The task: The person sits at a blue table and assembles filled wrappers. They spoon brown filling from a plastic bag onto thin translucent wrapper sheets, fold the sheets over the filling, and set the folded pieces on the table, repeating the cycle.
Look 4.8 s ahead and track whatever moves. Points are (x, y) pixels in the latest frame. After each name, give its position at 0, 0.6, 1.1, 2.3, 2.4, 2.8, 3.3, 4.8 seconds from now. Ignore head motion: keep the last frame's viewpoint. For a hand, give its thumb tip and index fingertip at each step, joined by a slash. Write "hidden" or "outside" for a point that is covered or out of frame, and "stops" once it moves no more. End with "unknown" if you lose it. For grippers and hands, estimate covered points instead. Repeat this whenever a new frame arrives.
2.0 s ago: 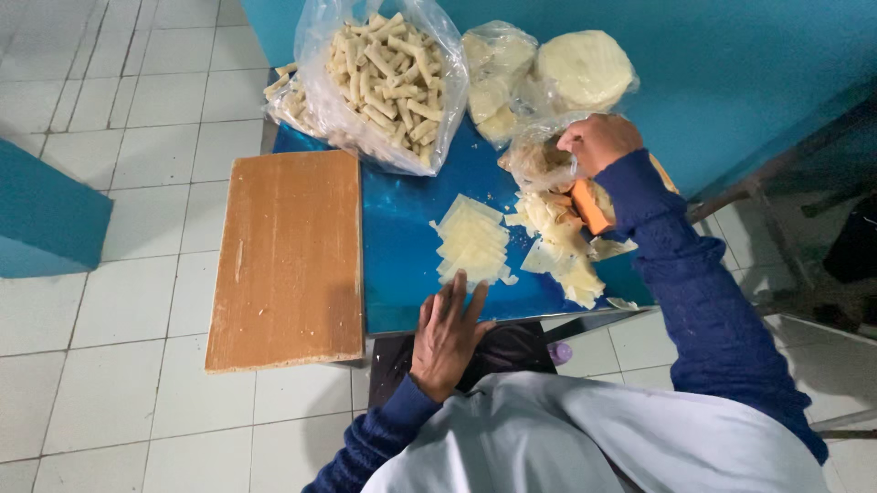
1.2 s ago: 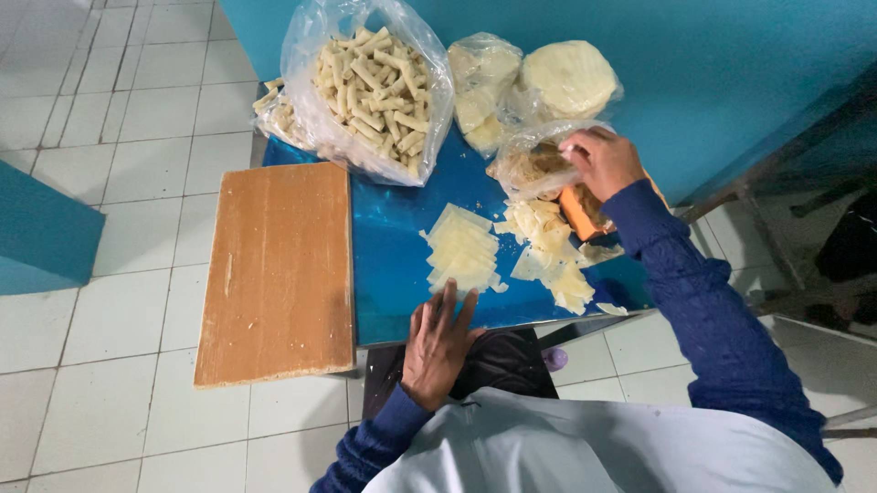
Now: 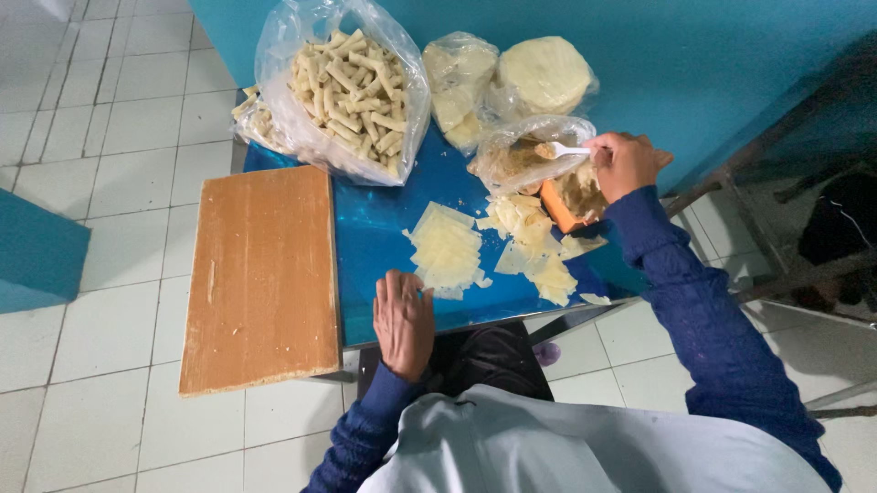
white plastic spoon: (562, 151) (572, 148) (482, 252) (571, 140) (564, 144) (546, 161) stops
left hand: (428, 293)/(419, 286) (430, 286)/(427, 284) (428, 286)/(416, 265) (440, 276)/(432, 251) (440, 278)/(433, 252) (450, 305)/(439, 265) (450, 300)/(443, 265) (445, 262)/(443, 265)
right hand: (596, 147)/(587, 148) (610, 148)/(601, 145) (515, 246)/(507, 242) (601, 149)/(593, 145) (586, 148)/(584, 135) (496, 279)/(493, 265) (486, 276)/(474, 269) (461, 277)/(457, 263)

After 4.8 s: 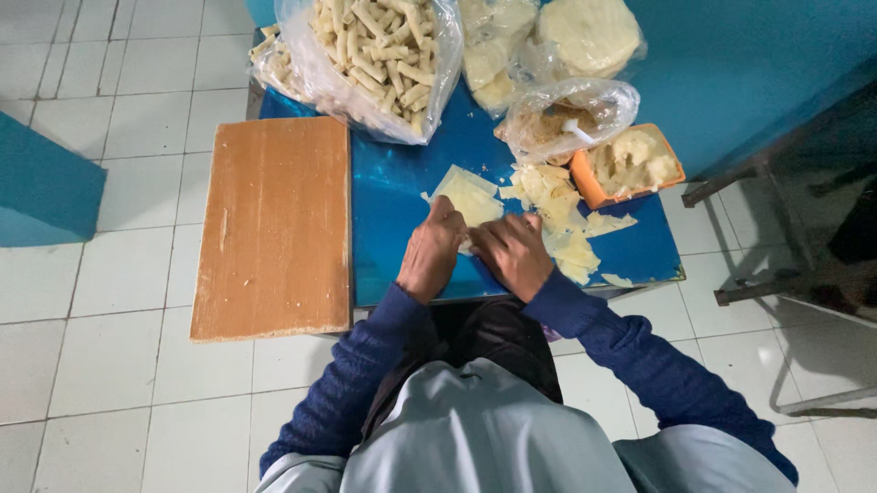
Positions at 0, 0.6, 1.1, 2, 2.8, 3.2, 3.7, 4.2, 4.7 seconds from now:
thin pale yellow wrapper sheet: (467, 238) (468, 237) (466, 235) (465, 228) (475, 177) hidden hidden hidden hidden
left hand: (460, 230)/(458, 234) (468, 242)/(465, 239) (468, 239)/(459, 226) (454, 260)/(452, 236) (471, 274)/(471, 246) (480, 276)/(468, 232) (455, 282)/(454, 259) (461, 266)/(459, 234) (481, 283)/(480, 248)
right hand: (475, 247)/(472, 233) (475, 233)/(475, 228) (472, 239)/(475, 231) (489, 242)/(472, 219) (484, 182)/(477, 140) (528, 126)/(520, 118) (526, 220)/(529, 216) (484, 233)/(487, 221) (584, 131)/(578, 129)

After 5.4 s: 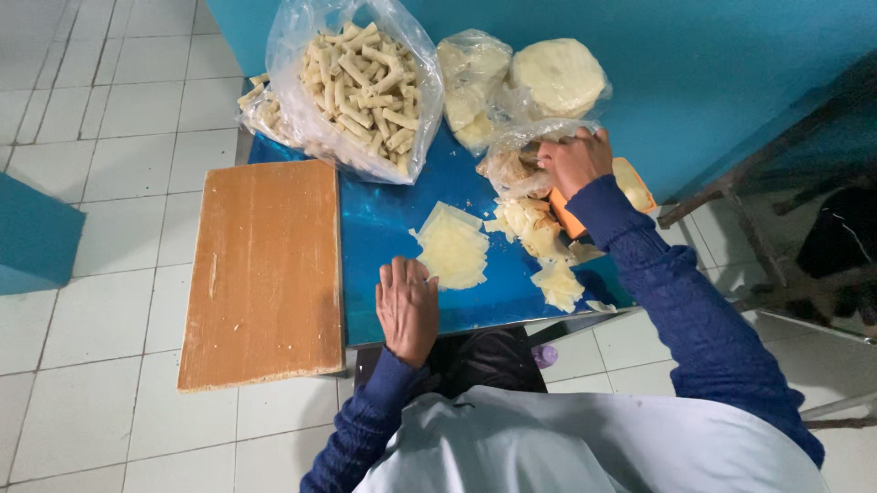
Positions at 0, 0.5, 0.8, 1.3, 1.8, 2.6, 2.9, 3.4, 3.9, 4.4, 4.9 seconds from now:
white plastic spoon: (541, 162) (535, 163) (550, 155) (471, 259) (468, 264) (499, 238) (561, 140) (542, 163) stops
left hand: (434, 283)/(423, 279) (431, 280)/(427, 275) (428, 281)/(425, 270) (431, 276)/(420, 260) (437, 275)/(428, 258) (436, 273)/(431, 256) (441, 273)/(435, 258) (450, 291)/(440, 261) (451, 292)/(441, 264) (449, 278)/(449, 275) (444, 267)/(445, 265)
right hand: (542, 159)/(545, 162) (547, 158)/(541, 162) (571, 157)/(567, 159) (493, 258)/(489, 254) (502, 267)/(491, 266) (534, 249)/(528, 245) (572, 155)/(570, 145) (489, 266)/(492, 263) (482, 278)/(469, 266) (468, 258)/(467, 253) (460, 274)/(458, 262)

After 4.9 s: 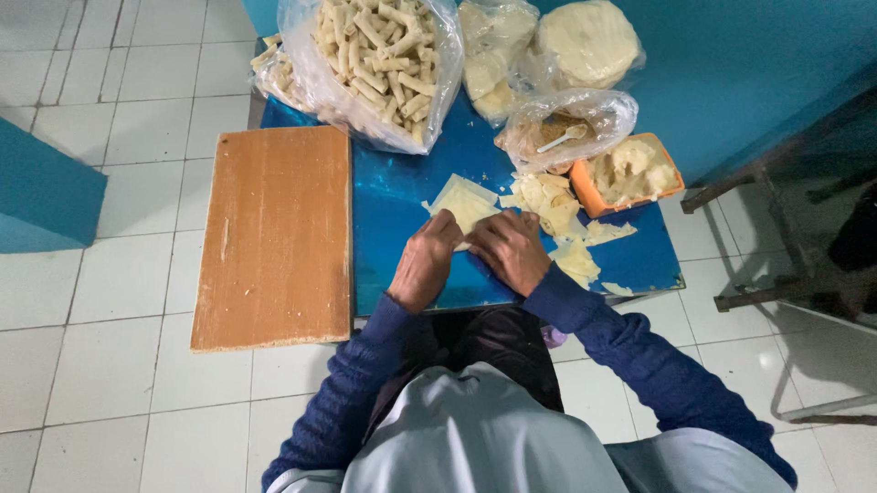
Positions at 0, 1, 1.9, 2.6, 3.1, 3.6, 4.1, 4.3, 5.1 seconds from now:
thin pale yellow wrapper sheet: (463, 242) (459, 235) (470, 212) (461, 192) (411, 9) hidden hidden hidden hidden
left hand: (456, 242)/(458, 241) (453, 232)/(453, 231) (459, 272)/(464, 250) (462, 273)/(467, 249) (462, 274)/(467, 251) (464, 277)/(470, 246) (462, 279)/(472, 252) (458, 275)/(465, 250) (438, 234)/(437, 235)
right hand: (473, 251)/(471, 238) (470, 243)/(469, 227) (484, 227)/(459, 194) (468, 197)/(458, 154) (448, 18)/outside (588, 116)/(585, 118) (546, 160)/(541, 150) (569, 128)/(573, 122) (598, 131)/(591, 125)

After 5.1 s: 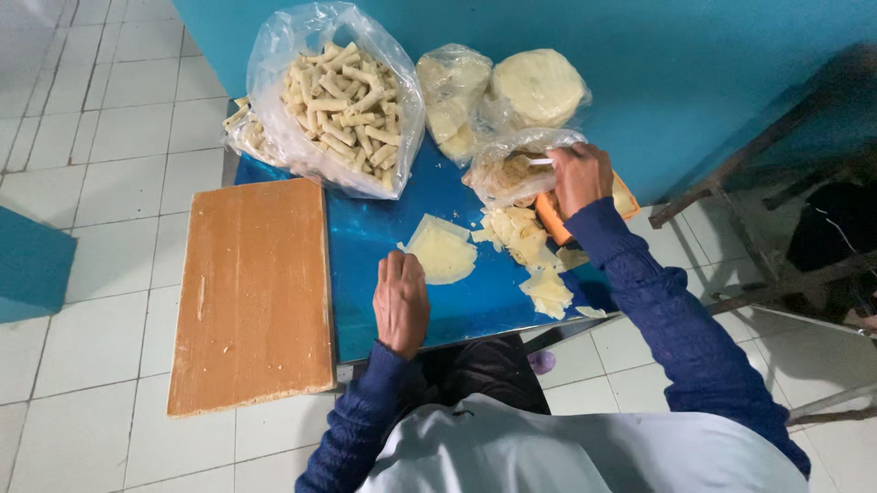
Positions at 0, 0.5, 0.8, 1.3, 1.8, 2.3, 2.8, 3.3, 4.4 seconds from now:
white plastic spoon: (540, 162) (541, 166) (551, 161) (478, 237) (461, 257) (459, 261) (568, 157) (524, 175) (524, 175)
left hand: (418, 270)/(416, 271) (419, 273)/(415, 255) (417, 271)/(411, 251) (417, 269)/(405, 248) (425, 266)/(408, 243) (426, 267)/(410, 243) (427, 267)/(420, 244) (435, 273)/(424, 246) (427, 250)/(431, 251)
right hand: (560, 161)/(553, 156) (574, 160)/(564, 158) (592, 163)/(583, 156) (516, 227)/(509, 221) (498, 253)/(489, 247) (502, 263)/(488, 255) (577, 169)/(567, 152) (476, 268)/(480, 261) (452, 250)/(452, 246)

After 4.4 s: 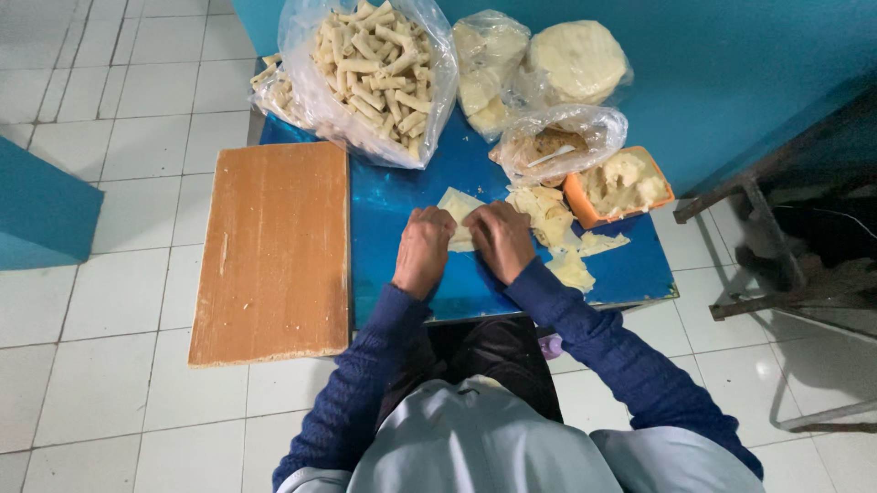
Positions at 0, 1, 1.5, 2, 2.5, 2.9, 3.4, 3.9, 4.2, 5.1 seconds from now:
white plastic spoon: (552, 155) (552, 155) (552, 155) (552, 155) (552, 155) (552, 155) (567, 150) (580, 145) (558, 148) (573, 144)
thin pale yellow wrapper sheet: (462, 233) (459, 229) (463, 220) (459, 207) hidden hidden hidden hidden hidden hidden
left hand: (446, 226)/(450, 228) (451, 229)/(450, 231) (453, 257)/(453, 235) (463, 268)/(460, 241) (460, 266)/(459, 238) (458, 269)/(456, 239) (456, 270)/(454, 242) (447, 258)/(439, 240) (444, 249)/(431, 241) (437, 241)/(432, 228)
right hand: (471, 228)/(471, 224) (461, 234)/(465, 228) (479, 236)/(464, 213) (464, 218)/(449, 178) (470, 53)/(461, 10) (571, 138)/(565, 144) (548, 154)/(548, 150) (602, 140)/(602, 137) (578, 153)/(575, 151) (606, 150)/(602, 146)

